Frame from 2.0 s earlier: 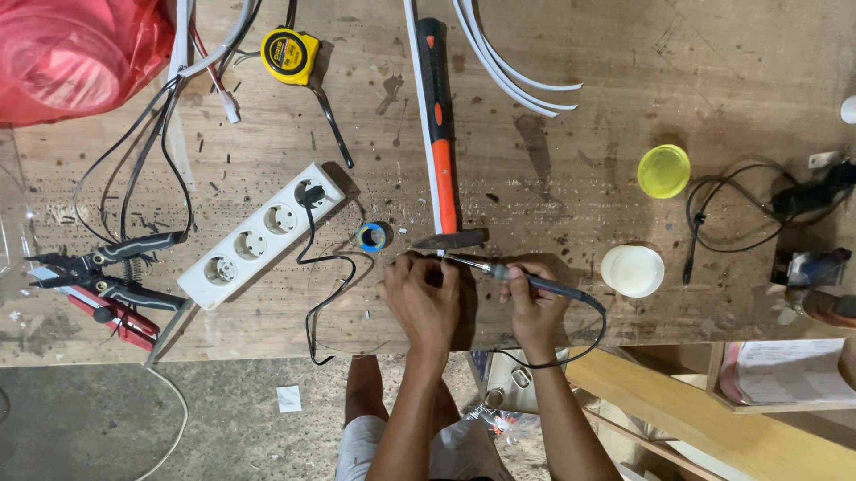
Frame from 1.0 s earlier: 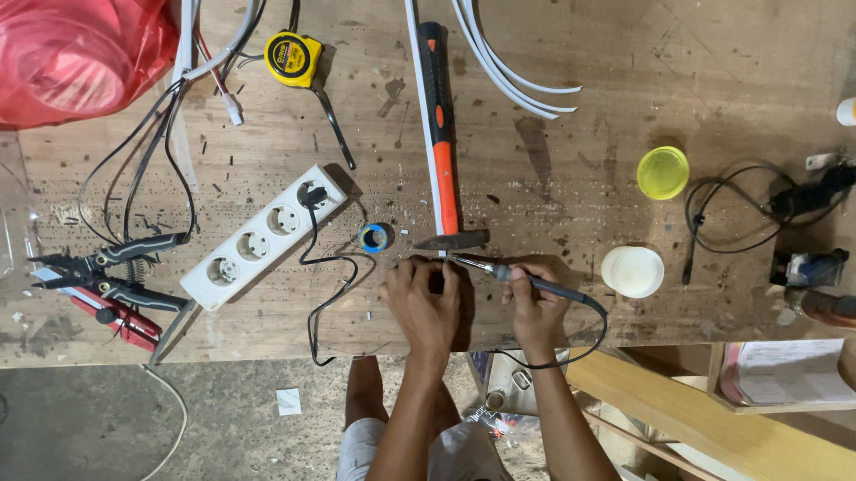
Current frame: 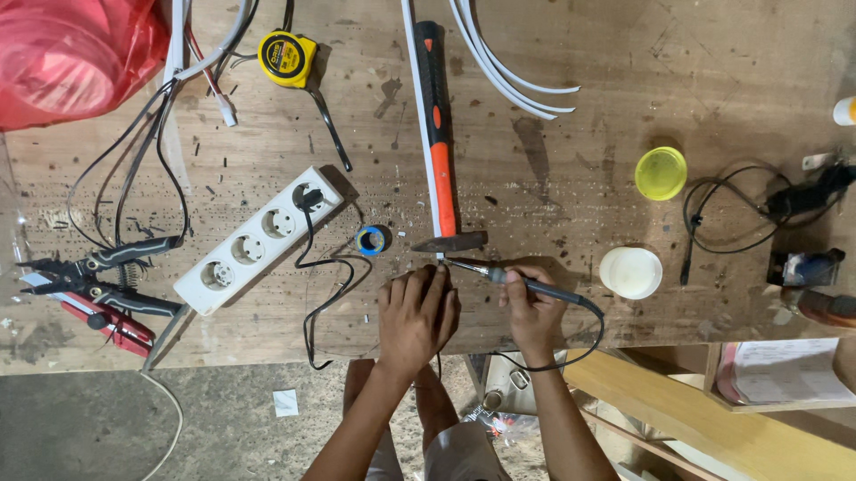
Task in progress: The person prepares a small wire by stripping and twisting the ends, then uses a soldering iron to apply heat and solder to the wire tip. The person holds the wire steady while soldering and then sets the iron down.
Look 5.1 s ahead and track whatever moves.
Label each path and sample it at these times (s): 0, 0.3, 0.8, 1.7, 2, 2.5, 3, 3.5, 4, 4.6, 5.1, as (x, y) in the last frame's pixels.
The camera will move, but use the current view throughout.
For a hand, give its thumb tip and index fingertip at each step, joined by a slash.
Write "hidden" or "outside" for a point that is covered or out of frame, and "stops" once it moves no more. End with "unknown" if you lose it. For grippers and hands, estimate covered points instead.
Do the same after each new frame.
left hand: (453, 292)/(445, 268) (452, 291)/(444, 268) (447, 283)/(445, 271) (443, 272)/(440, 277) stops

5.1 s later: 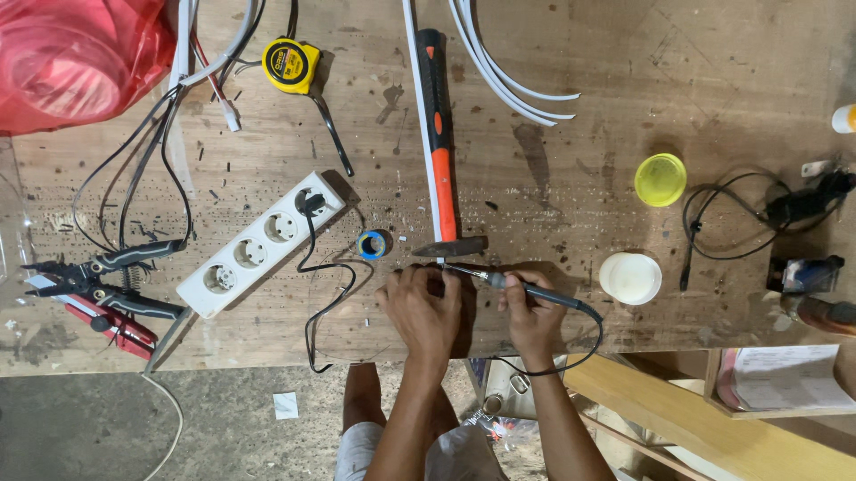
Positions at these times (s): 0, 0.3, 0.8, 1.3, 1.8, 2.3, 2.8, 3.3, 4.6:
left hand: (446, 275)/(441, 279) (444, 276)/(439, 280) (443, 275)/(440, 278) (444, 276)/(441, 279) (444, 275)/(441, 279) (449, 295)/(439, 276) (446, 278)/(445, 280) stops

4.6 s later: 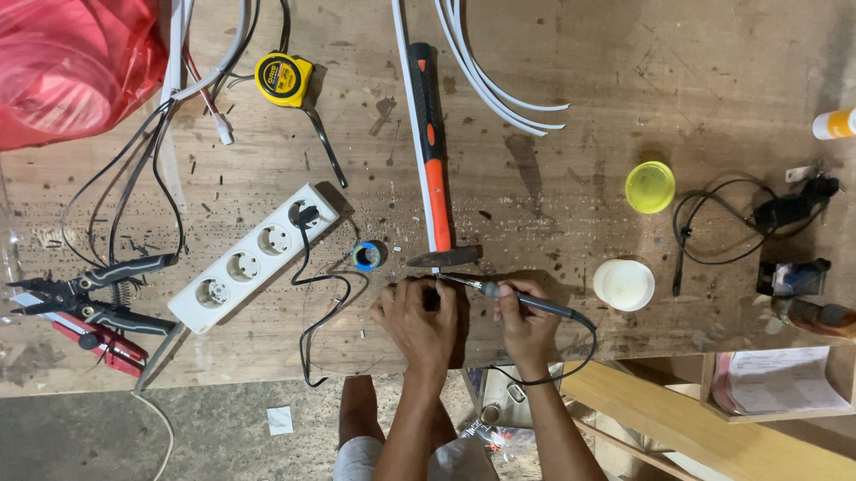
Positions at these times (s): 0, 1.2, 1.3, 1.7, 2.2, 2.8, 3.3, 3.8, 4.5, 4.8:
grey-handled soldering iron: (506, 294) (506, 293) (510, 294) (510, 294) (511, 295) (510, 296) (510, 295) (510, 293) (515, 294) (501, 312)
left hand: (434, 285)/(433, 289) (435, 285)/(434, 289) (435, 286)/(433, 290) (435, 286)/(434, 288) (435, 286)/(433, 288) (436, 286)/(434, 289) (436, 285)/(434, 288) (443, 293)/(433, 290) (347, 335)/(338, 307) (272, 379)/(270, 360)
right hand: (504, 286)/(501, 286) (506, 286)/(503, 285) (510, 286)/(506, 285) (509, 286)/(503, 286) (511, 286)/(505, 285) (509, 287)/(504, 286) (511, 285)/(506, 284) (511, 286)/(505, 285) (517, 288)/(514, 290) (503, 305)/(496, 303)

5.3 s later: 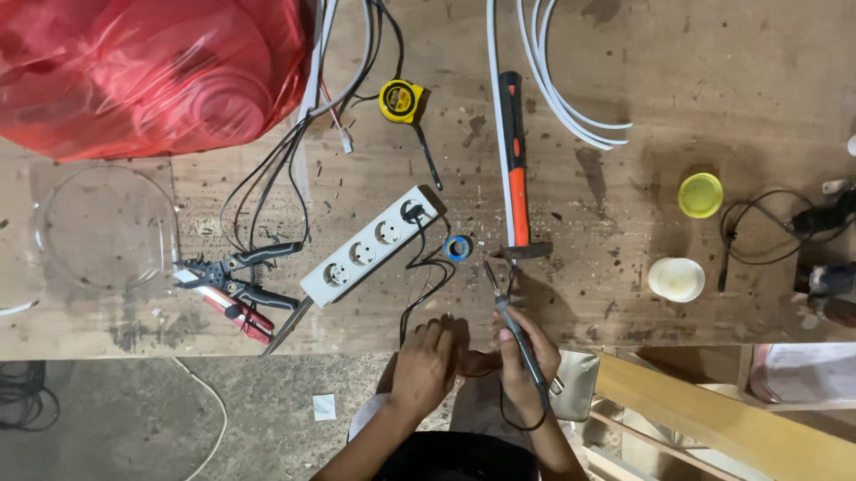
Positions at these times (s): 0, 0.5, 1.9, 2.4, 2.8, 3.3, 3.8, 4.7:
grey-handled soldering iron: (512, 325) (539, 306) (575, 307) (566, 315) stops
left hand: (454, 347)/(450, 346) (465, 325)/(469, 328) (502, 290)/(504, 292) stops
right hand: (505, 330)/(508, 310) (536, 313)/(533, 295) (577, 309)/(572, 290) (568, 309)/(563, 306) stops

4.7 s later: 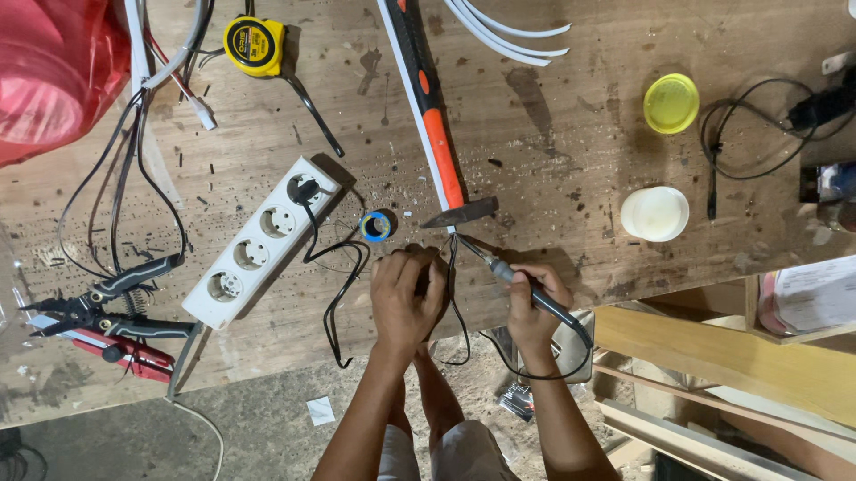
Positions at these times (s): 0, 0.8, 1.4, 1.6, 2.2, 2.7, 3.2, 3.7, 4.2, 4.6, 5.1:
thin black wire: (456, 305) (465, 330) (466, 335) stops
left hand: (433, 265)/(437, 261) (456, 258)/(447, 260) stops

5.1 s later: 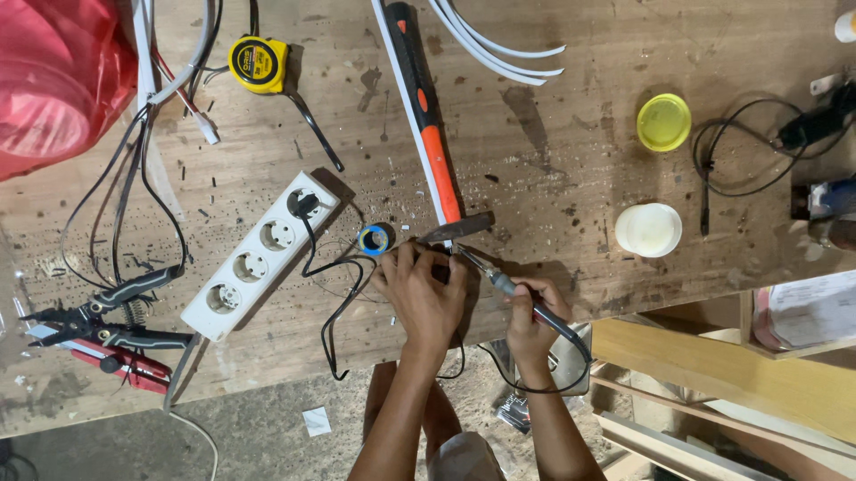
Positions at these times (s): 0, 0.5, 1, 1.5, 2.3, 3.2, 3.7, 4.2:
left hand: (454, 265)/(445, 270) (452, 265)/(445, 269) (457, 259)/(444, 262) (458, 263)/(448, 264) (457, 262)/(447, 262) (456, 289)/(449, 264) stops

